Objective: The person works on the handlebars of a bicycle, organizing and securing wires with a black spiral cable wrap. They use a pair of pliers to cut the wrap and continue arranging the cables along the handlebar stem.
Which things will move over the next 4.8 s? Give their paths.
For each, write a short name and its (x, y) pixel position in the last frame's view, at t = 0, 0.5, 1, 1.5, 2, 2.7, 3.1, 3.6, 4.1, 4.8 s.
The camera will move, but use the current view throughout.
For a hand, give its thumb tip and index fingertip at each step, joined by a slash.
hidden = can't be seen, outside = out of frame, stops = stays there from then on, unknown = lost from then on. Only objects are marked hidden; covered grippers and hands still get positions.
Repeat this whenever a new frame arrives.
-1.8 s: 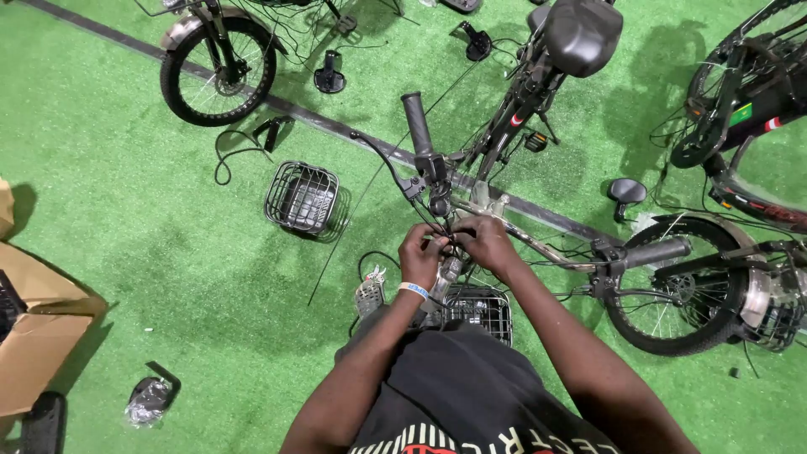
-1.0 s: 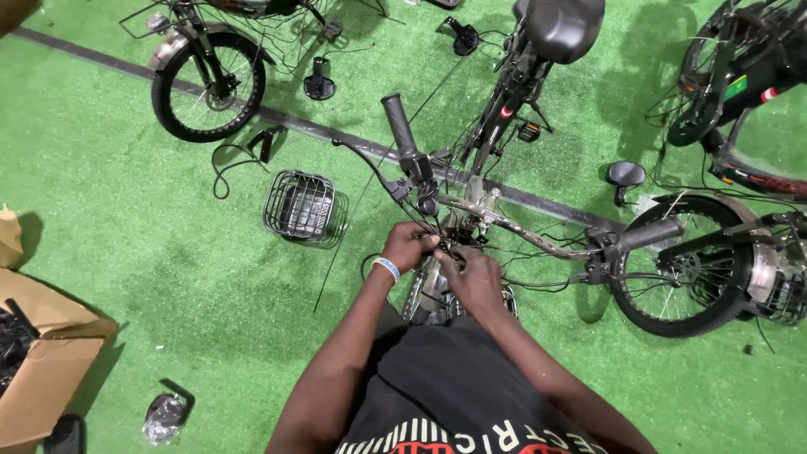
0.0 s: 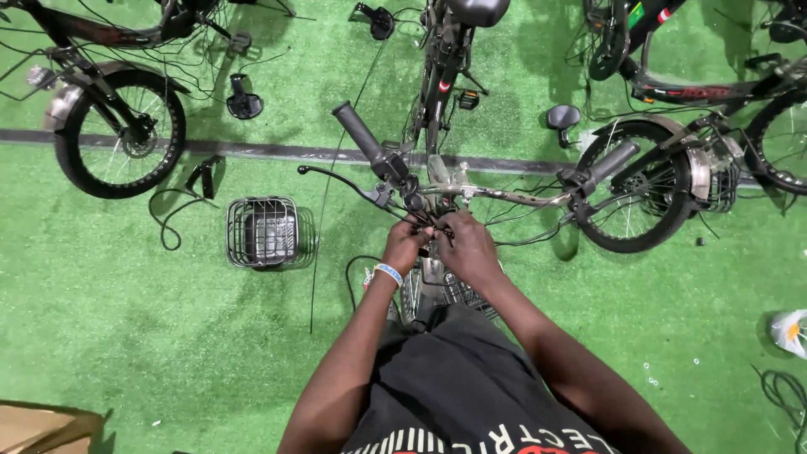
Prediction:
black spiral cable wrap: (441, 232) (430, 240) (428, 242) (441, 241) (430, 249) (475, 229) (519, 208) (486, 213) (484, 248) (457, 237)
left hand: (428, 233)/(431, 225) (429, 233)/(426, 227) (425, 232)/(422, 225) (423, 233)/(419, 226) (409, 227)/(408, 234) (420, 258)/(425, 268) (504, 238)/(510, 239) (464, 159)/(466, 170) (472, 214)/(482, 201) (455, 241)/(445, 238)
right hand: (438, 235)/(440, 228) (433, 246)/(432, 243) (428, 246)/(427, 245) (491, 209)/(501, 209) (441, 227)/(428, 222) (554, 150)/(549, 158) (658, 154)/(596, 176) (490, 219)/(483, 226) (498, 288)/(497, 298) (467, 241)/(470, 227)

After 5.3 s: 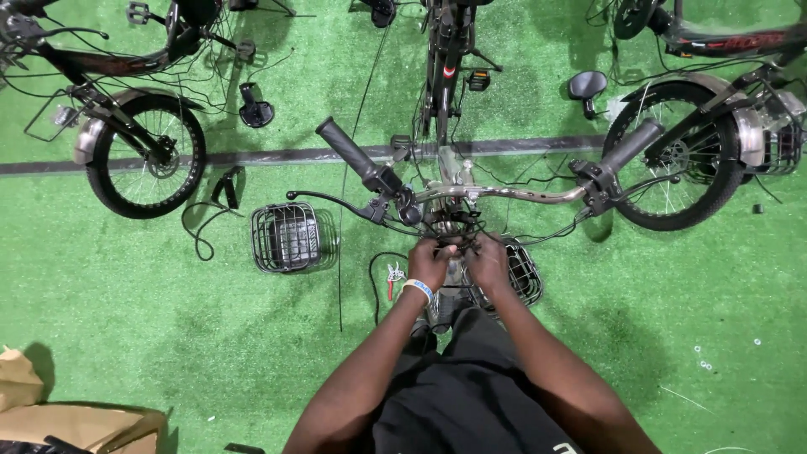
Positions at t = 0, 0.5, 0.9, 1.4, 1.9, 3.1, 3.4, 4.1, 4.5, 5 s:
black spiral cable wrap: (460, 251) (447, 259) (435, 249) (433, 250) (444, 249) (443, 251) (444, 252) (440, 251) (436, 250) (448, 257)
left hand: (452, 250)/(446, 251) (439, 251)/(443, 246) (433, 251)/(434, 240) (437, 255)/(437, 239) (444, 256)/(438, 242) (449, 255)/(443, 243) (437, 253)/(430, 250) (430, 255)/(429, 257) (416, 257)/(416, 259) (445, 273)/(449, 256)
right hand: (470, 249)/(469, 241) (454, 246)/(459, 240) (438, 250)/(438, 248) (435, 255)/(435, 248) (442, 259)/(440, 257) (446, 248)/(441, 243) (441, 238)/(436, 233) (442, 245)/(435, 243) (439, 244)/(436, 241) (447, 253)/(450, 243)

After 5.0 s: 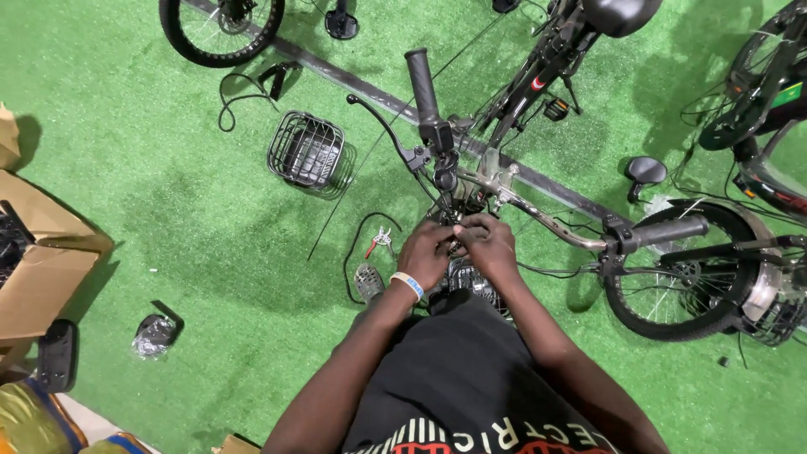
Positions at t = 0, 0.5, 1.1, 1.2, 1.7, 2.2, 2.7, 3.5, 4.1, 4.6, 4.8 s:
left hand: (445, 246)/(457, 234) (450, 226)/(447, 212) (442, 235)/(447, 239) (447, 240)/(447, 237) (446, 228)/(447, 215) (449, 227)/(442, 213) (441, 236)/(444, 235) (451, 235)/(450, 220) (446, 234)/(444, 230) (453, 253)/(459, 247) (454, 233)/(451, 220)
right hand: (457, 229)/(463, 224) (465, 212)/(461, 206) (457, 226)/(462, 226) (445, 228)/(453, 230) (461, 218)/(465, 216) (454, 222)/(451, 216) (460, 231)/(465, 232) (456, 220)/(453, 214) (458, 233)/(466, 224) (462, 234)/(458, 234) (467, 220)/(461, 216)

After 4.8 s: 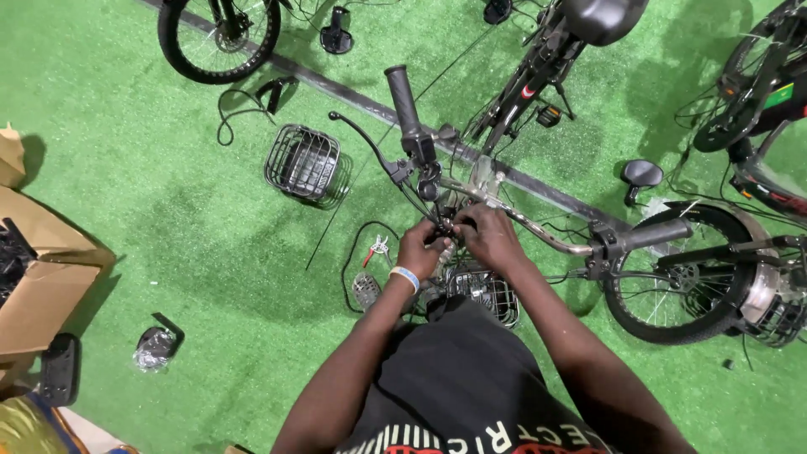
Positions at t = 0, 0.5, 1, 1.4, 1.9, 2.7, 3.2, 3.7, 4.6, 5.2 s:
black spiral cable wrap: (448, 231) (446, 234) (448, 249) (452, 240) (447, 232) (449, 251) (452, 235) (457, 253) (457, 243) (466, 235)
left hand: (449, 243)/(446, 231) (443, 240)/(438, 236) (445, 252)/(444, 250) (445, 248)/(441, 234) (445, 241)/(442, 229) (433, 249)/(446, 247) (448, 243)/(445, 234) (449, 240)/(440, 242) (456, 233)/(449, 239) (464, 222)/(461, 230)
right hand: (460, 230)/(455, 226) (452, 229)/(453, 224) (452, 246)/(458, 247) (459, 237)/(460, 230) (449, 232)/(450, 224) (455, 249)/(455, 247) (461, 231)/(462, 228) (480, 265)/(475, 258) (473, 233)/(477, 233) (481, 235)/(475, 234)

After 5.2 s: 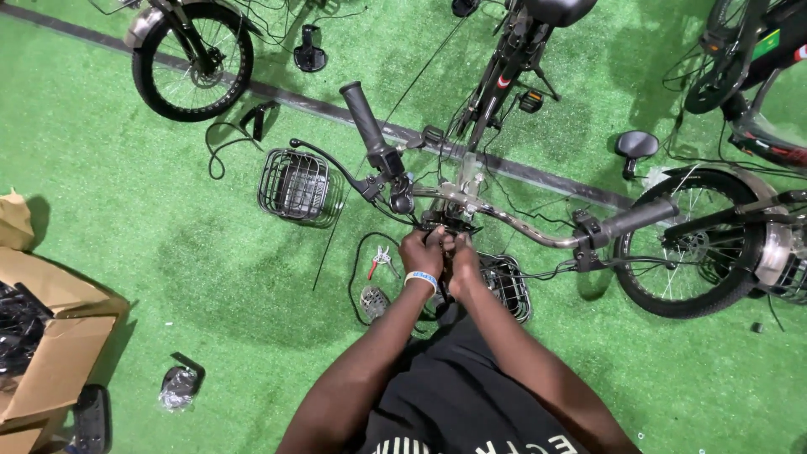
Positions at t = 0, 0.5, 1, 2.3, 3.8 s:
right hand: (465, 239)/(459, 238) (447, 252)/(468, 238) (458, 245)/(468, 220) (472, 238)/(474, 240) (456, 227)/(455, 220)

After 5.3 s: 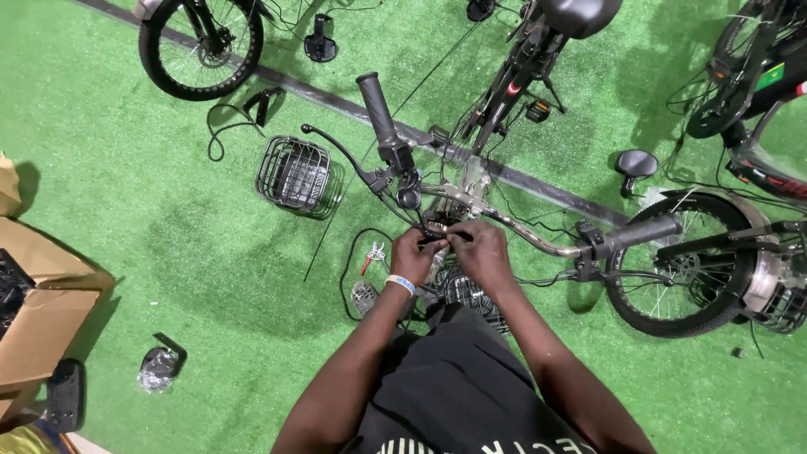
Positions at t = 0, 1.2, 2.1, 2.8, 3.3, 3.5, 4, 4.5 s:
right hand: (451, 239)/(447, 234) (444, 251)/(448, 248) (445, 232)/(448, 220) (446, 255)/(452, 246) (442, 250)/(449, 245) (446, 246)/(448, 239) (448, 233)/(445, 231) (452, 246)/(452, 230)

